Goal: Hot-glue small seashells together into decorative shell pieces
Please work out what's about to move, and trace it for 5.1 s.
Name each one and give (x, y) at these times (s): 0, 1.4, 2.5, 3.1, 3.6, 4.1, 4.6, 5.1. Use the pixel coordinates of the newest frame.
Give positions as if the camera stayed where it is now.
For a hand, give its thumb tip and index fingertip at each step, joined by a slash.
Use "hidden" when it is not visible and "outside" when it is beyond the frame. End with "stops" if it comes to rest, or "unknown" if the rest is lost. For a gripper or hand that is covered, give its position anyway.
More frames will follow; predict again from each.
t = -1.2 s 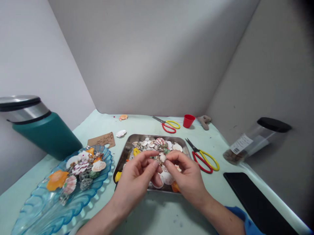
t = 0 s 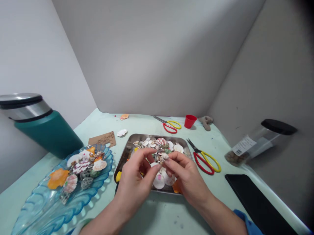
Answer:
small white spiral seashell: (165, 156) (165, 158) (160, 160) stops
tiny gray-brown seashell: (159, 159) (160, 160) (156, 161) stops
left hand: (159, 165)/(157, 153) (164, 163)/(161, 164) (155, 162)/(155, 162) (159, 168)/(156, 164) (157, 166)/(155, 165) (153, 168)/(154, 165) (152, 169)/(156, 165) (155, 166)/(157, 165)
right hand: (165, 158)/(166, 163) (164, 160)/(165, 162) (164, 158)/(161, 157) (162, 161)/(161, 159) (161, 163)/(159, 160) (161, 167)/(159, 159) (162, 165)/(159, 162) (163, 163)/(160, 161)

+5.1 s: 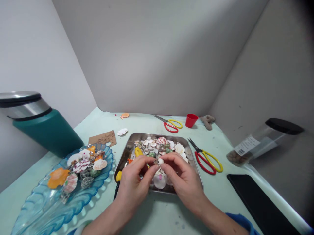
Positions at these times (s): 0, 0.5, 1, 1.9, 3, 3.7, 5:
left hand: (157, 166)/(158, 165) (162, 166)/(161, 169) (160, 165)/(159, 167) (159, 165)/(157, 176) (155, 162)/(152, 175) (158, 164)/(154, 177) (157, 163)/(153, 180)
right hand: (164, 163)/(161, 161) (164, 162)/(163, 165) (163, 161)/(164, 167) (166, 160)/(165, 159) (162, 169)/(160, 160) (161, 168)/(158, 158) (160, 168)/(157, 160)

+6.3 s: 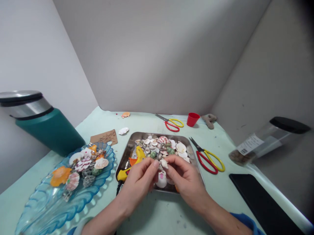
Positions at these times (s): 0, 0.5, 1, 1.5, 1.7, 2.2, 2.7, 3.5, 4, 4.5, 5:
left hand: (160, 161)/(157, 176) (160, 161)/(157, 166) (160, 162)/(157, 163) (162, 163)/(159, 162) (162, 164)/(158, 164) (162, 162)/(160, 162) (163, 163)/(160, 167) (162, 164)/(158, 164) (161, 161)/(160, 163) (166, 167)/(160, 169) (164, 164)/(159, 167)

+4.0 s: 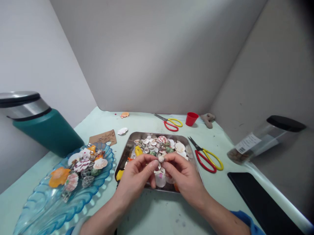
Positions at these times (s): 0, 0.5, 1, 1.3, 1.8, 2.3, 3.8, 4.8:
left hand: (160, 161)/(159, 163) (165, 166)/(159, 169) (163, 164)/(157, 167) (160, 162)/(155, 165) (163, 164)/(156, 164) stops

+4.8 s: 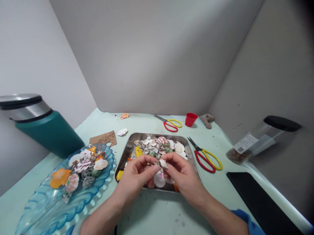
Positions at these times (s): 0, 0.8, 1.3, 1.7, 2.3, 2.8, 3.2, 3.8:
small white spiral seashell: (163, 163) (163, 163) (162, 162) (163, 162) (163, 161) (162, 159) (163, 156) hidden
tiny gray-brown seashell: (158, 163) (158, 164) (158, 163) (158, 163) (158, 162) (158, 161) (155, 157) hidden
left hand: (160, 165)/(158, 165) (162, 166)/(155, 166) (161, 164)/(154, 161) (161, 165)/(155, 164) (161, 163)/(157, 161) (160, 163)/(156, 160) (156, 162)/(152, 156) (156, 179)/(158, 186)
right hand: (162, 161)/(161, 163) (162, 162)/(161, 166) (161, 162)/(160, 164) (161, 162)/(160, 165) (160, 161)/(160, 164) (161, 161)/(160, 165) (164, 158)/(162, 160) (171, 161)/(166, 165)

